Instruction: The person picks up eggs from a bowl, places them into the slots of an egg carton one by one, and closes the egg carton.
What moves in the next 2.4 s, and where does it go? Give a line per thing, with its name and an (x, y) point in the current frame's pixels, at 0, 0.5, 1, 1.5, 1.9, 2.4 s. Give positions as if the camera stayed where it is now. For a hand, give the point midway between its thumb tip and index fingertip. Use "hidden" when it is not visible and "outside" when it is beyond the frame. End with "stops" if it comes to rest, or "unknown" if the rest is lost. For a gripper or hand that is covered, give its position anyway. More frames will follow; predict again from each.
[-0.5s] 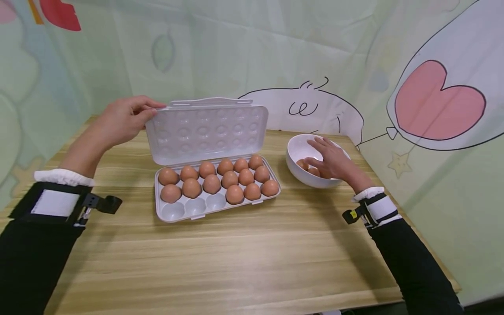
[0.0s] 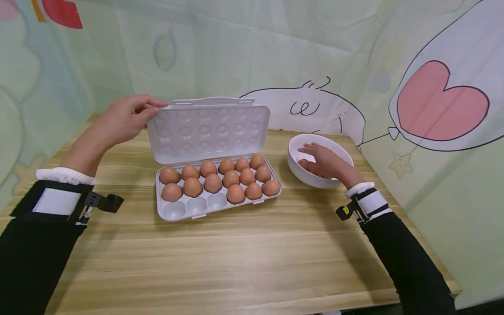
brown egg: (303, 164) (303, 163) (303, 162) (305, 158) (311, 151) (326, 133)
right hand: (290, 157) (286, 162) (287, 162) (288, 160) (294, 149) (308, 132)

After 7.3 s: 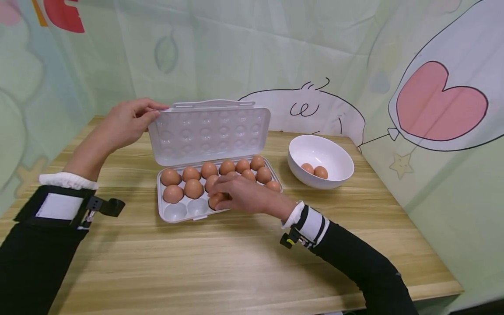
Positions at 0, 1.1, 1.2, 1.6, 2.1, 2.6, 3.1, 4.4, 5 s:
right hand: (205, 204) (210, 181) (214, 179) (231, 169) (255, 159) (278, 153) (299, 152) (304, 166) (306, 169)

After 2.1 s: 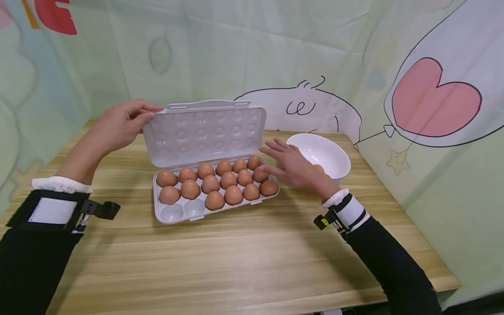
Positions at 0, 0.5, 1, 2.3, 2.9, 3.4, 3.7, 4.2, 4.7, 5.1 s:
brown egg: (318, 170) (318, 170) (318, 170) (318, 171) (319, 170) (319, 166) (320, 160) (320, 142) (305, 127) (290, 119)
right hand: (251, 159) (274, 152) (295, 151) (301, 165) (303, 168) (304, 166) (306, 160) (304, 141) (290, 126) (276, 119)

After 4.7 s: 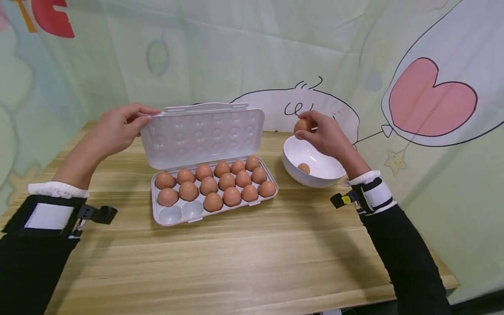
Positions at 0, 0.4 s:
brown egg: (302, 129) (287, 121)
right hand: (287, 127) (273, 120)

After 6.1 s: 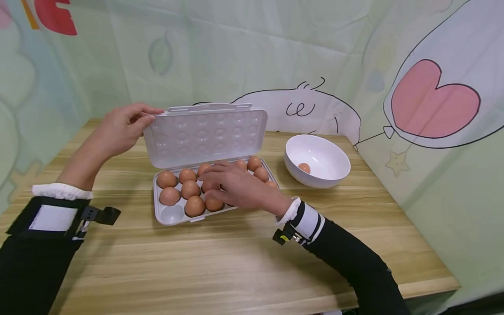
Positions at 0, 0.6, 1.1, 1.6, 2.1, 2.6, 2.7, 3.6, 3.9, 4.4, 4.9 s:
right hand: (197, 191) (217, 172) (242, 161) (265, 154) (285, 150) (292, 154) (292, 154) (286, 161) (287, 164) (295, 167) (293, 167)

